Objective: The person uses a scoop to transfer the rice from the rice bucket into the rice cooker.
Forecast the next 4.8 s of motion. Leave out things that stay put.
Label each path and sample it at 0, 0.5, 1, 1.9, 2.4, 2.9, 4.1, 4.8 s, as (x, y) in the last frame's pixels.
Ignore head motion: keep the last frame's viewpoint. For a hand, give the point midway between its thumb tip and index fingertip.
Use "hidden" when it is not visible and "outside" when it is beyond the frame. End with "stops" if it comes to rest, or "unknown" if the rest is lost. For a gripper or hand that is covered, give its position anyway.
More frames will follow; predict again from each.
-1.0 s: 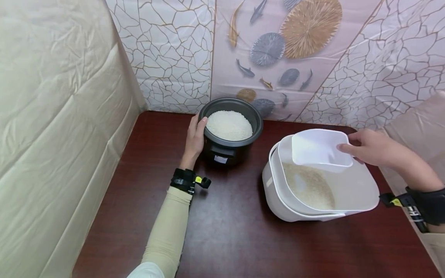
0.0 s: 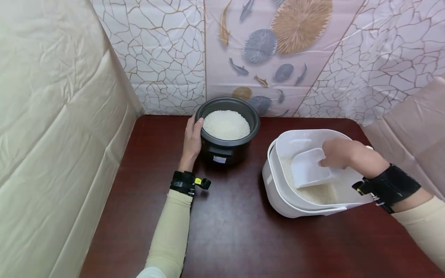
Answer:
white plastic rice scoop: (312, 167) (303, 167) (303, 163) (310, 156) (313, 156) (317, 151) (274, 111) (247, 108)
right hand: (327, 162) (320, 163) (316, 160) (328, 153) (330, 153) (335, 148) (300, 109) (270, 101)

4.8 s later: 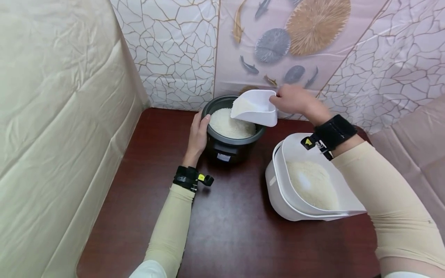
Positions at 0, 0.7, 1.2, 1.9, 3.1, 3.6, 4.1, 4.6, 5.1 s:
white plastic rice scoop: (257, 107) (258, 108) (262, 111) (259, 105) (278, 106) (307, 121) (327, 148) (318, 168) (323, 174)
right hand: (280, 102) (279, 99) (282, 99) (281, 95) (301, 102) (327, 120) (346, 142) (334, 156) (340, 164)

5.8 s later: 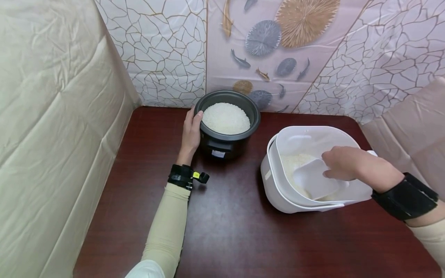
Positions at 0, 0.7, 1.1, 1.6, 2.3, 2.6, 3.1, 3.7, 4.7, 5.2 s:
white plastic rice scoop: (317, 178) (308, 172) (306, 166) (297, 163) stops
right hand: (330, 172) (325, 167) (319, 162) (309, 155) (306, 153) (306, 153) (307, 153) (305, 153) (300, 151) (299, 148)

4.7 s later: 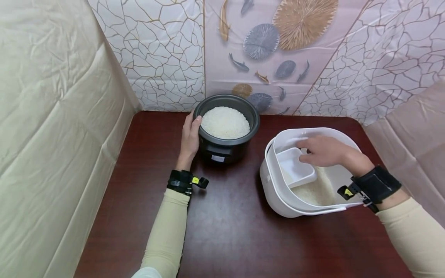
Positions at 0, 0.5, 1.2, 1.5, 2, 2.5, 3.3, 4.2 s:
white plastic rice scoop: (297, 167) (298, 167) (300, 162) (301, 160) (310, 157) (316, 154) (313, 123) (268, 106)
right hand: (301, 154) (300, 151) (305, 148) (307, 146) (321, 140) (328, 135) (325, 106) (286, 92)

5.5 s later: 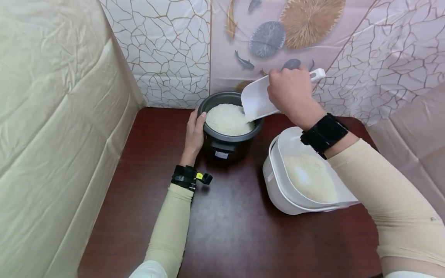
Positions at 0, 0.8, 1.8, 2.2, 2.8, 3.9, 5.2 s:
white plastic rice scoop: (259, 99) (256, 97) (288, 103) (316, 119) (323, 147) (317, 159) (312, 163)
right hand: (281, 85) (278, 82) (311, 92) (334, 105) (337, 134) (334, 150) (326, 154)

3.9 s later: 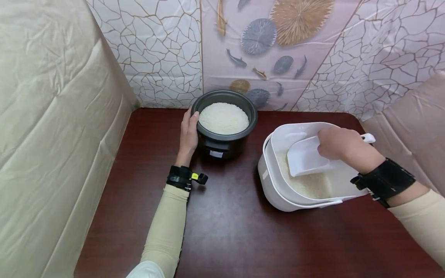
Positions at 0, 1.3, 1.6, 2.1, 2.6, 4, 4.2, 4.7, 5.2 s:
white plastic rice scoop: (310, 156) (306, 160) (303, 160) (298, 160) (294, 159) (295, 159) (297, 156) (305, 148) (313, 143)
right hand: (327, 146) (319, 150) (318, 149) (311, 149) (304, 149) (303, 144) (307, 143) (322, 133) (329, 131)

